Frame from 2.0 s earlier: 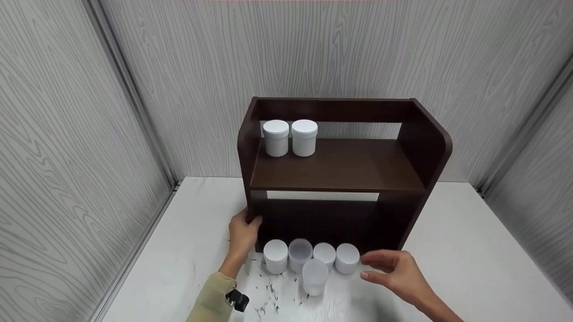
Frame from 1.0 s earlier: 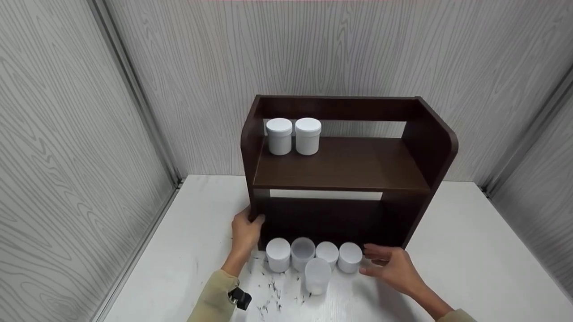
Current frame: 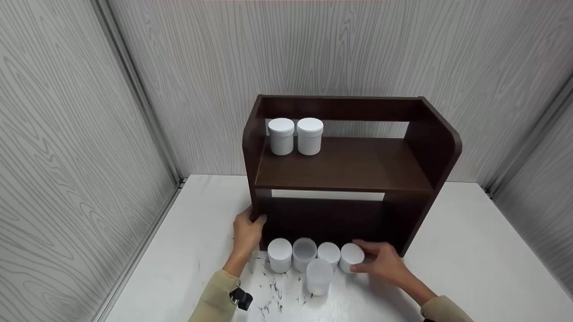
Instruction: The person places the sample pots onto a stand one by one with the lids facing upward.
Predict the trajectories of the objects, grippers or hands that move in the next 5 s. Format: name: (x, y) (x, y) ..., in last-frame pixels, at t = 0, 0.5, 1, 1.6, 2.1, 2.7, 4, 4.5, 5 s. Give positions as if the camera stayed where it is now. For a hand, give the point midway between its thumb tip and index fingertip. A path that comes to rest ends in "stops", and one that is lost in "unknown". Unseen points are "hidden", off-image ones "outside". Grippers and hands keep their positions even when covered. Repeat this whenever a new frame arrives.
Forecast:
small white sample pot: (352, 258) (353, 258) (353, 258) (352, 259) (353, 260) (355, 259) (354, 251) (355, 239) (354, 226)
right hand: (347, 249) (350, 250) (350, 250) (350, 251) (351, 251) (353, 251) (351, 242) (352, 230) (350, 216)

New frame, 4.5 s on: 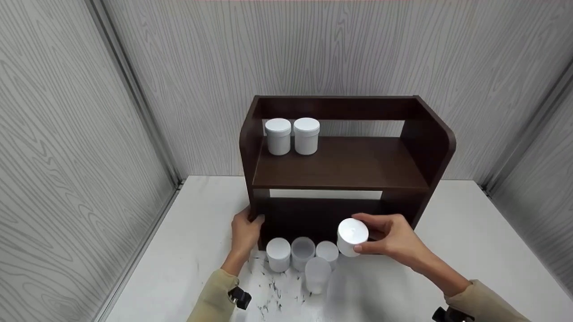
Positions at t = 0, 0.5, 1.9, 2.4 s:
small white sample pot: (352, 237) (351, 224) (338, 165) (341, 152)
right hand: (349, 228) (347, 215) (335, 154) (337, 140)

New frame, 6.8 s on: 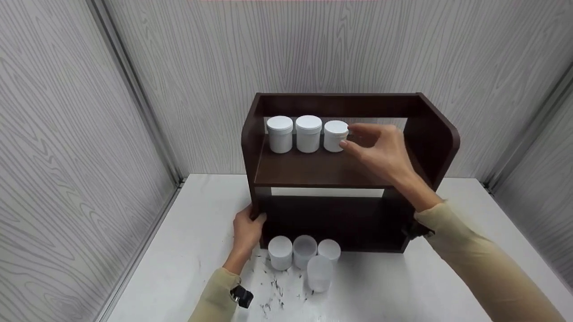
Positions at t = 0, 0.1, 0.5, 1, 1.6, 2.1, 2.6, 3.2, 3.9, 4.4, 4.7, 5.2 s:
right hand: (340, 132) (342, 140) (358, 185) (367, 223) (357, 251) (341, 265) (334, 266) (325, 264) (321, 265) (318, 266) stops

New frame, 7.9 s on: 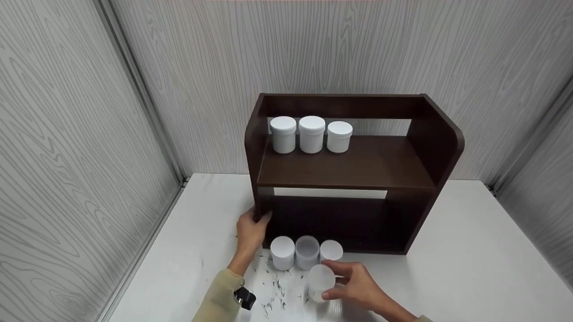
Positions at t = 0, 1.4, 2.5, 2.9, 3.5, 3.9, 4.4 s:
translucent sample pot: (321, 283) (328, 280) (337, 258) (337, 249) (333, 227) (323, 213) (311, 196)
right hand: (319, 272) (326, 266) (335, 248) (334, 238) (329, 216) (320, 201) (308, 182)

